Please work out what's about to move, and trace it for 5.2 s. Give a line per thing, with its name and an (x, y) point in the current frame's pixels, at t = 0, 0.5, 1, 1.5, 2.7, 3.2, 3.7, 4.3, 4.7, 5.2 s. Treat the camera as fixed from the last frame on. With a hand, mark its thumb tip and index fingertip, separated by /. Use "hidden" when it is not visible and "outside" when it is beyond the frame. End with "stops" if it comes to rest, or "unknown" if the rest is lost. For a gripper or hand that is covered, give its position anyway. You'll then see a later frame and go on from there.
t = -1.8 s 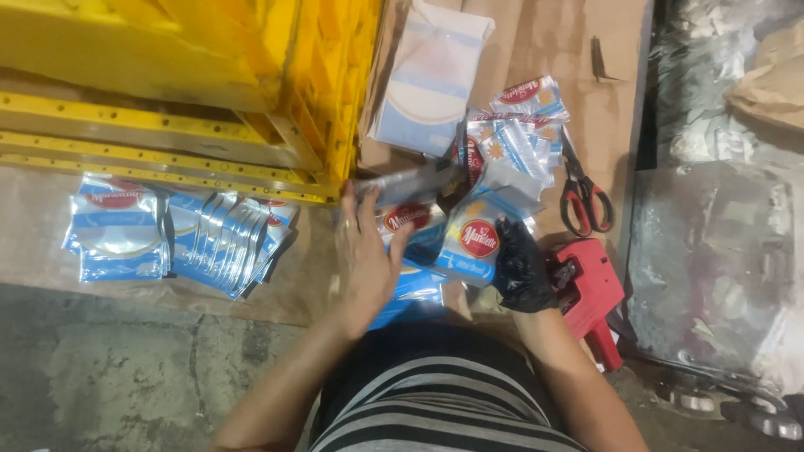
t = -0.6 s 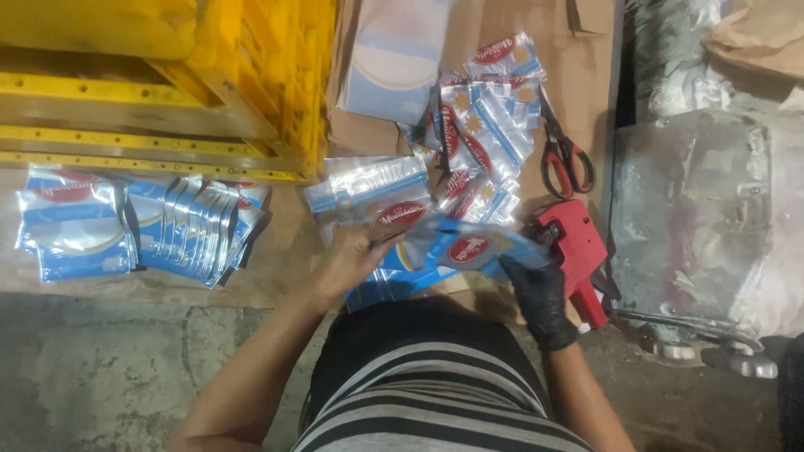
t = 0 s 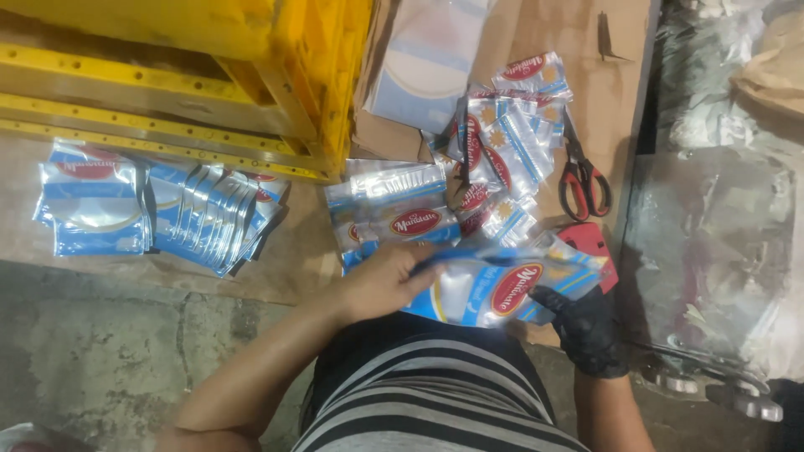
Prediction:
bunch of blue and silver foil pouches: (492, 286) (473, 285) (461, 287) (443, 261) (473, 294) (493, 291) (492, 303) (491, 288) (479, 248) (436, 113)
left hand: (434, 275)/(443, 266) (380, 234)/(389, 198) (379, 214)/(372, 189) (424, 252)/(443, 219) (428, 262)/(440, 249) (445, 271)/(475, 196) (442, 278)/(458, 239) (446, 272)/(457, 257) (439, 231)/(442, 225) (399, 130)/(394, 116)
right hand: (539, 291)/(547, 256) (551, 308)/(548, 285) (532, 307)/(516, 274) (500, 276)/(480, 251) (536, 304)/(535, 269) (544, 315)/(550, 281) (557, 328)/(543, 307) (558, 321)/(539, 293) (545, 262)/(540, 243) (560, 190)/(574, 188)

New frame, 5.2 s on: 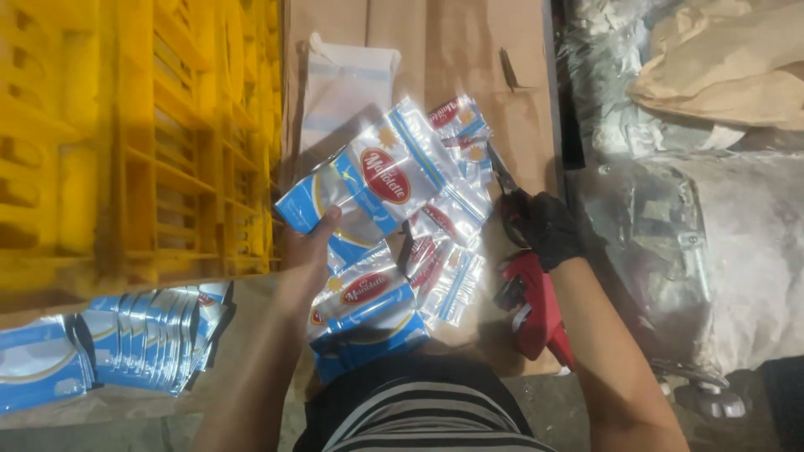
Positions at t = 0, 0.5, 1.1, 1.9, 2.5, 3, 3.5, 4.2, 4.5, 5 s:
red and black scissors: (509, 191) (550, 182) (478, 269) (477, 277) (479, 281) (480, 278) (483, 276) (478, 276) (481, 278) (472, 276)
bunch of blue and silver foil pouches: (367, 186) (343, 173) (394, 202) (400, 214) (408, 220) (417, 231) (430, 245) (421, 261) (419, 267) (411, 273)
left hand: (334, 212)/(328, 198) (317, 205)/(305, 189) (356, 229)/(350, 214) (362, 238)/(360, 222) (372, 243)/(372, 234) (380, 253)/(379, 246) (391, 262)/(390, 252) (396, 266)/(396, 257) (392, 268)/(394, 261) (395, 274)/(399, 268)
right hand: (511, 217)/(524, 211) (543, 204)/(558, 198) (493, 282)/(492, 300) (497, 293)/(480, 305) (498, 300)/(477, 294) (496, 288)/(485, 298) (491, 281)/(476, 289) (492, 283)/(477, 291) (494, 285)/(483, 291) (484, 296)/(473, 290)

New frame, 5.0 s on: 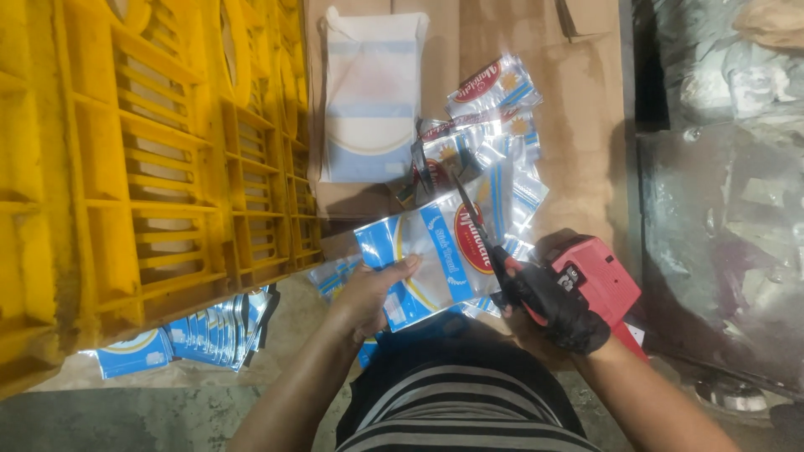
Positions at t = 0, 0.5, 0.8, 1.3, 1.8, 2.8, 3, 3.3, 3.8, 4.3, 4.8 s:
red and black scissors: (499, 260) (494, 256) (564, 167) (541, 156) (540, 175) stops
bunch of blue and silver foil pouches: (430, 260) (410, 284) (326, 352) (161, 351) (156, 356) stops
bunch of blue and silver foil pouches: (384, 352) (384, 352) (384, 352) (384, 352) (384, 352) (262, 391) (259, 403) (247, 409) (304, 450) (395, 404) (414, 345)
blue and silver foil pouches: hidden hidden hidden hidden hidden hidden hidden hidden (334, 295) (334, 295) (355, 283)
left hand: (413, 260)/(418, 253) (396, 280)/(404, 273) (331, 337)/(340, 328) (177, 339)/(159, 341) (289, 315)/(244, 313) (329, 293)/(330, 279) (333, 293)/(332, 273) (347, 294)/(343, 278) (373, 323)/(369, 292) (382, 342)/(387, 328) (352, 273)/(326, 260)
right hand: (512, 283)/(501, 274) (506, 267)/(496, 253) (559, 196)/(566, 179) (541, 184)/(563, 168) (539, 186)/(572, 186) (389, 279)/(394, 224) (379, 280)/(388, 220) (376, 288)/(378, 262) (460, 294)/(459, 260) (504, 334)/(494, 328) (505, 328)/(498, 322)

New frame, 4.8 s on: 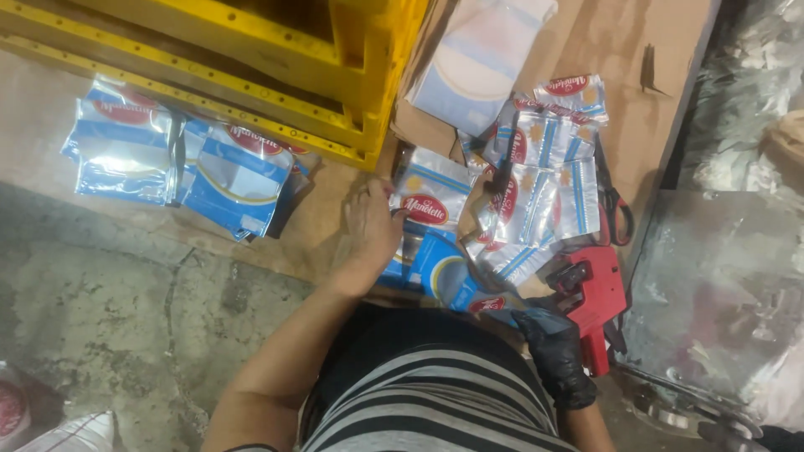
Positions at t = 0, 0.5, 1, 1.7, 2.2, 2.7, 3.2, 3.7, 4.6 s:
bunch of blue and silver foil pouches: (475, 291) (485, 301) (465, 255) (477, 277) (460, 267) (462, 269) (485, 259) (493, 284) (509, 283)
blue and silver foil pouches: (422, 220) (425, 227) (447, 258) (469, 279) (446, 286) (426, 268) (418, 242) (438, 238) (438, 238)
left hand: (407, 214)/(390, 191) (405, 215)/(394, 188) (434, 238)/(442, 230) (427, 267)/(438, 256) (419, 242)/(422, 225) (431, 246)/(411, 237) (396, 216)/(376, 213) (455, 259)/(458, 246) (464, 266)/(491, 234)
right hand: (521, 321)/(515, 314) (520, 309)/(517, 292) (504, 253)/(527, 230) (504, 303)/(523, 283) (506, 275)/(512, 263) (505, 274)/(566, 255) (533, 275)/(568, 258) (555, 304)/(565, 292) (562, 298)/(560, 271)

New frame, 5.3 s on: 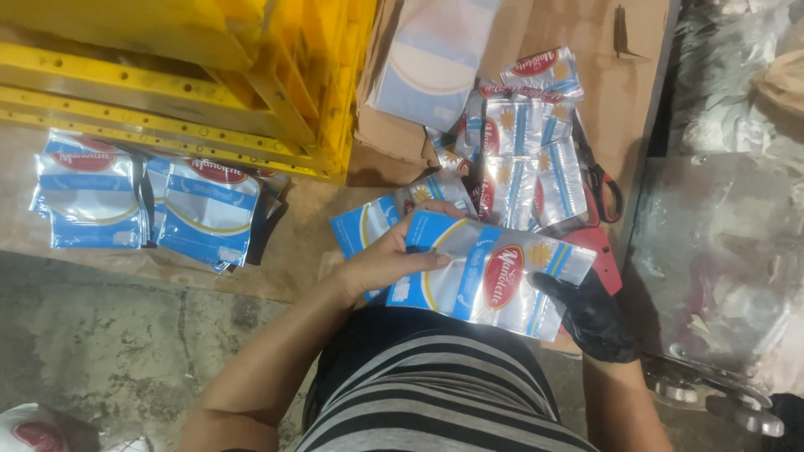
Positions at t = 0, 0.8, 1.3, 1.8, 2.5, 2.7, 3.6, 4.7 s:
red and black scissors: (599, 178) (599, 178) (584, 181) (632, 165) (540, 230) (539, 231) (543, 242) (555, 237)
bunch of blue and silver foil pouches: (484, 272) (463, 213) (451, 151) (439, 108) (475, 143) (479, 147) (491, 167) (493, 191)
left hand: (445, 266)/(458, 211) (422, 217)/(429, 213) (410, 165)/(413, 153) (402, 136)/(400, 111) (425, 167)/(425, 148) (431, 171)/(434, 155) (443, 185)/(449, 168) (450, 202)/(455, 184)
right hand: (538, 278)/(541, 240) (590, 211)/(584, 220) (582, 195)/(587, 193) (617, 185)/(632, 188) (555, 244)/(525, 246) (561, 249)/(529, 243) (561, 262)/(530, 253) (563, 249)/(541, 257)

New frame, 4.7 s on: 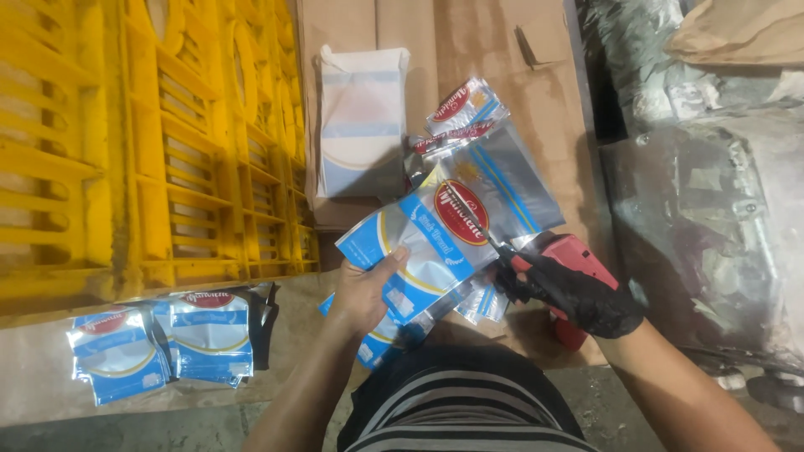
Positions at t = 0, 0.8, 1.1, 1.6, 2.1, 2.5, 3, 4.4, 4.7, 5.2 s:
red and black scissors: (506, 255) (501, 246) (497, 254) (493, 252) (489, 254) (486, 249) (484, 251) (501, 255) (513, 287) (530, 300)
bunch of blue and silver foil pouches: (437, 230) (439, 237) (432, 244) (430, 264) (423, 266) (417, 266) (412, 263) (193, 354) stops
blue and silver foil pouches: (383, 329) (383, 329) (383, 329) (383, 329) (383, 329) (383, 329) (383, 329) (418, 286) (406, 311) (416, 316)
left hand: (402, 254)/(401, 237) (409, 257)/(409, 241) (406, 259)/(405, 246) (408, 269)/(414, 259) (404, 267)/(408, 256) (400, 270)/(407, 262) (396, 265)/(403, 259) (409, 280)/(418, 223) (411, 294)/(425, 226) (408, 298)/(427, 229)
right hand: (517, 265)/(504, 276) (513, 257)/(493, 247) (504, 256)/(496, 262) (514, 274)/(512, 278) (506, 272)/(495, 259) (520, 270)/(506, 265) (509, 259)/(490, 244) (463, 291)/(473, 274) (537, 317)/(517, 307) (573, 339)/(542, 327)

